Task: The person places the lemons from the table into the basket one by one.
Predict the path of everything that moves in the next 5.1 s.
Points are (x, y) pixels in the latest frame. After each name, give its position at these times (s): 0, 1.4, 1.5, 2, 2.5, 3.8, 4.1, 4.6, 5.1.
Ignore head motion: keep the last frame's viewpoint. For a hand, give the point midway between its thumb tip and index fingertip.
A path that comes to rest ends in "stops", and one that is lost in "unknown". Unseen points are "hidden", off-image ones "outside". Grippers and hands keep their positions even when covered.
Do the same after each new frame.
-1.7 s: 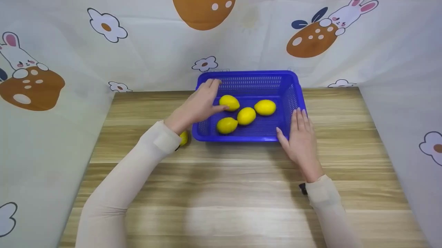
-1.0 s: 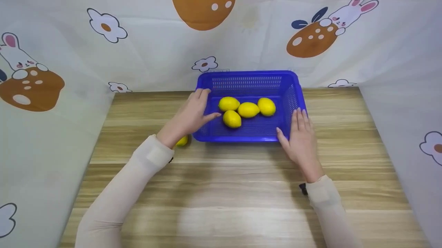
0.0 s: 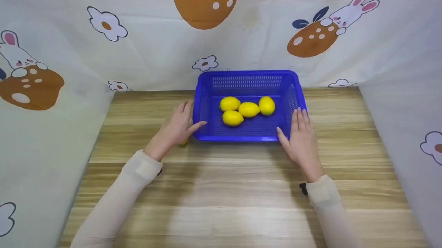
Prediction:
yellow lemon: (182, 140) (182, 140) (182, 140) (181, 133) (183, 133) (184, 132) (184, 131) (181, 129) (178, 126)
left hand: (196, 113) (179, 128) (178, 128) (178, 131) (181, 135) (181, 134) (180, 133) (178, 131) (175, 128)

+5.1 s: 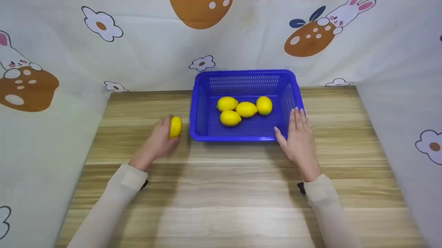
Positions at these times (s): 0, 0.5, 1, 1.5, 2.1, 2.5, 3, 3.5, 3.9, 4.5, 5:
yellow lemon: (175, 127) (174, 122) (176, 114) (179, 108) (184, 102) (189, 100) (197, 99) (205, 97) (210, 96) (214, 95) (224, 121)
left hand: (172, 128) (171, 123) (174, 114) (177, 109) (183, 105) (188, 102) (195, 101) (203, 99) (208, 98) (211, 97) (214, 94)

